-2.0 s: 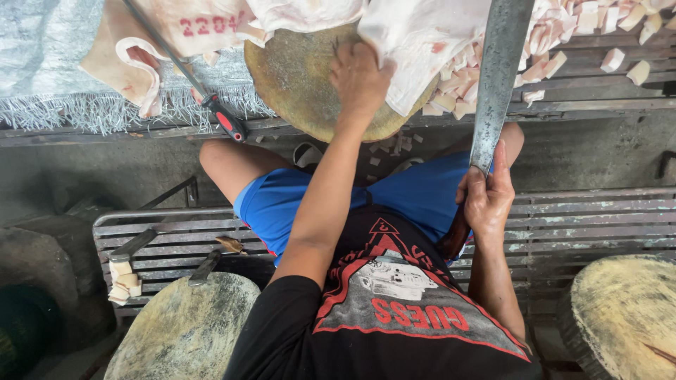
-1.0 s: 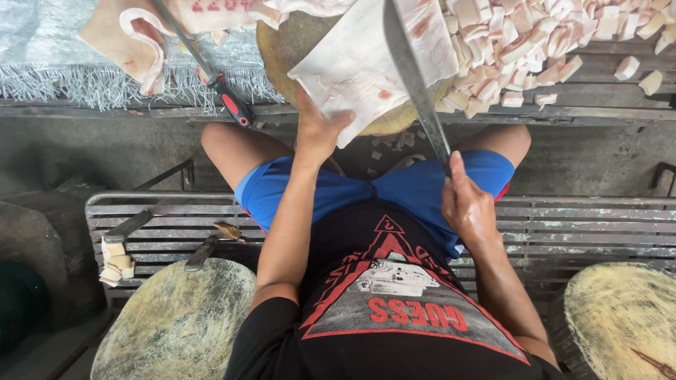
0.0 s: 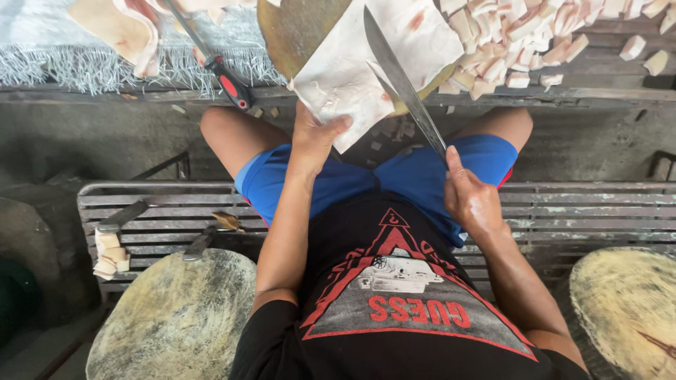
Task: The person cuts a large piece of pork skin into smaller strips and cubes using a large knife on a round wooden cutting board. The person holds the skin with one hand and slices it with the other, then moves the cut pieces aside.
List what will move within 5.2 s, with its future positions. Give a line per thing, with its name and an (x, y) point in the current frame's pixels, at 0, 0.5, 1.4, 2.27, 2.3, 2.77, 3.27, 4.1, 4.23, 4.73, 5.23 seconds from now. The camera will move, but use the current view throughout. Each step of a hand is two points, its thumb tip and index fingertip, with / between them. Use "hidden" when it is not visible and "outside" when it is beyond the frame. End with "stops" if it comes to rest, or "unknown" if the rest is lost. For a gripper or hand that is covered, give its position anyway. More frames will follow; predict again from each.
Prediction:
large knife: (408, 92) (434, 73) (390, 87) (406, 107) (404, 103) (364, 76) (446, 52) (467, 32) (472, 34) (493, 44) (520, 50)
pork skin sheet: (370, 65) (370, 72) (374, 82) (300, 71) (304, 78) (300, 100) (373, 39) (398, 33) (398, 33) (393, 15) (401, 45)
pork skin piece with red mark: hidden hidden hidden (404, 45) (404, 45) (404, 45) (404, 45) (404, 45) (404, 45) (404, 45) (462, 27)
left hand: (349, 121)/(325, 88) (353, 130)/(324, 99) (356, 135)/(346, 114) (282, 75)/(287, 62) (287, 87)/(290, 72) (295, 116)/(296, 101) (345, 38)/(331, 23) outside outside outside (417, 21)/outside
right hand: (450, 177)/(451, 147) (464, 162)/(478, 133) (438, 173)/(435, 137) (454, 186)/(452, 154) (450, 183)/(450, 150) (416, 148)/(411, 112) (458, 149)/(474, 111) (461, 119)/(485, 78) (463, 121)/(490, 80) (477, 125)/(506, 87) (492, 130)/(528, 96)

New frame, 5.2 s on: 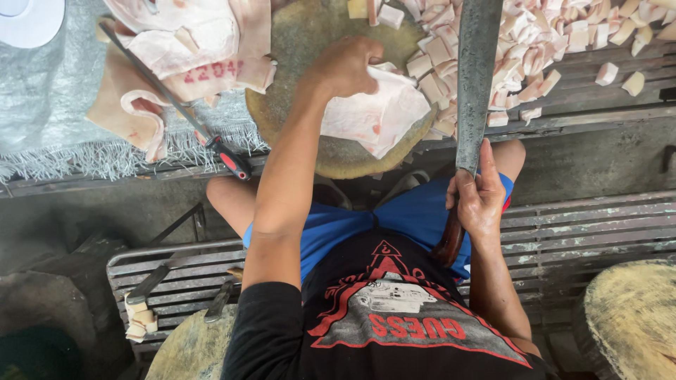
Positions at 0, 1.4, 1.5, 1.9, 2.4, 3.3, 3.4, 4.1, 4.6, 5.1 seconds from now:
large knife: (473, 100) (391, 120) (384, 115) (397, 119) (361, 125) (365, 110) (379, 107) (475, 134) (336, 122) (346, 122)
pork skin sheet: (364, 109) (423, 64) stops
pork skin piece with red mark: (401, 111) (449, 64) (449, 64) hidden hidden hidden hidden hidden hidden hidden
square pork skin piece: hidden hidden (316, 52) (337, 135) (340, 134) (343, 149) (338, 147) (333, 141) (342, 153) (347, 159)
pork skin strip: hidden hidden hidden hidden hidden (366, 106) (381, 107) (347, 133) stops
right hand: (463, 174)/(490, 139) (434, 188)/(437, 156) (432, 181)/(433, 151) (434, 192)/(438, 160) (416, 195)/(410, 164) (409, 172)/(405, 139) (411, 169)/(411, 138) (438, 201)/(463, 184) (388, 183)/(378, 150) (395, 183)/(383, 150)

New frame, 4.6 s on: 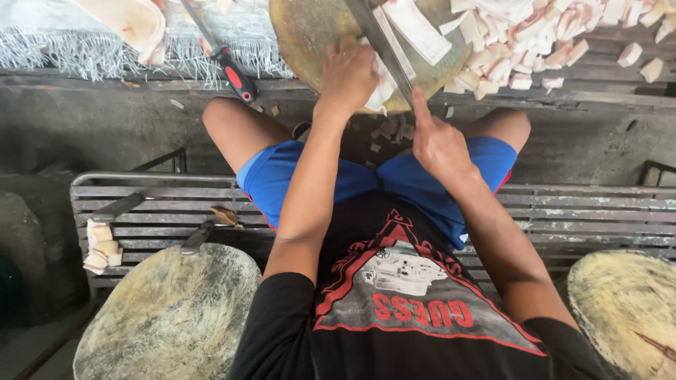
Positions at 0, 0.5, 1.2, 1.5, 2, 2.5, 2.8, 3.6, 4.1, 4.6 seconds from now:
large knife: (382, 47) (394, 49) (416, 52) (424, 56) (412, 54) (402, 76) (496, 69) (500, 59) (560, 65) (573, 73)
pork skin sheet: (496, 8) (496, 8) (496, 8) (496, 8) (496, 8) (496, 8) (496, 8) (496, 8) outside outside
square pork skin piece: (378, 87) (389, 90) (389, 72) (387, 67) (385, 66) (383, 86) (406, 74) (399, 34) outside outside
pork skin strip: (417, 30) (417, 30) (417, 30) (417, 30) (417, 30) (417, 30) (451, 20) (428, 11) hidden hidden
left hand: (376, 75)/(367, 52) (378, 80)/(374, 69) (372, 58)/(367, 55) (370, 57)/(357, 36) (353, 47)/(342, 37) (372, 61)/(368, 42) (413, 80)/(434, 10) (375, 35)/(386, 19) outside outside
right hand: (419, 129)/(422, 88) (427, 131)/(428, 88) (451, 123)/(453, 89) (445, 133)/(455, 94) (452, 143)/(460, 110) (442, 151)/(444, 114) (487, 144)/(512, 109) (485, 141)/(509, 107) (520, 143)/(554, 113) (529, 143)/(566, 115)

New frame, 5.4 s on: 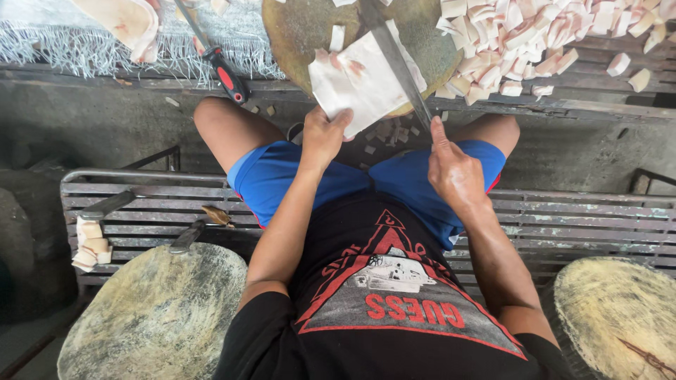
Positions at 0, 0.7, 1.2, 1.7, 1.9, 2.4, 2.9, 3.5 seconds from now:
large knife: (396, 63) (419, 68) (485, 71) (462, 65) (458, 61) (489, 62) (500, 54) (451, 56)
pork skin sheet: (364, 79) (351, 79) (359, 87) (359, 87) (359, 87) (359, 87) (359, 87) (389, 69)
pork skin strip: hidden (408, 75) (414, 77) outside outside outside outside hidden
small pork skin chunk: (337, 38) (337, 38) (337, 38) (351, 14) (356, 6) outside hidden hidden
left hand: (349, 111)/(350, 110) (340, 96)/(328, 85) (399, 52)/(407, 49) outside (355, 10)/outside (369, 16)/outside outside (379, 56)/(361, 57)
right hand: (435, 151)/(436, 116) (459, 156)/(462, 120) (475, 149)/(497, 117) (463, 145)/(481, 112) (461, 145)/(479, 113) (475, 144)/(498, 113) (481, 142)/(507, 110) (455, 145)/(475, 108)

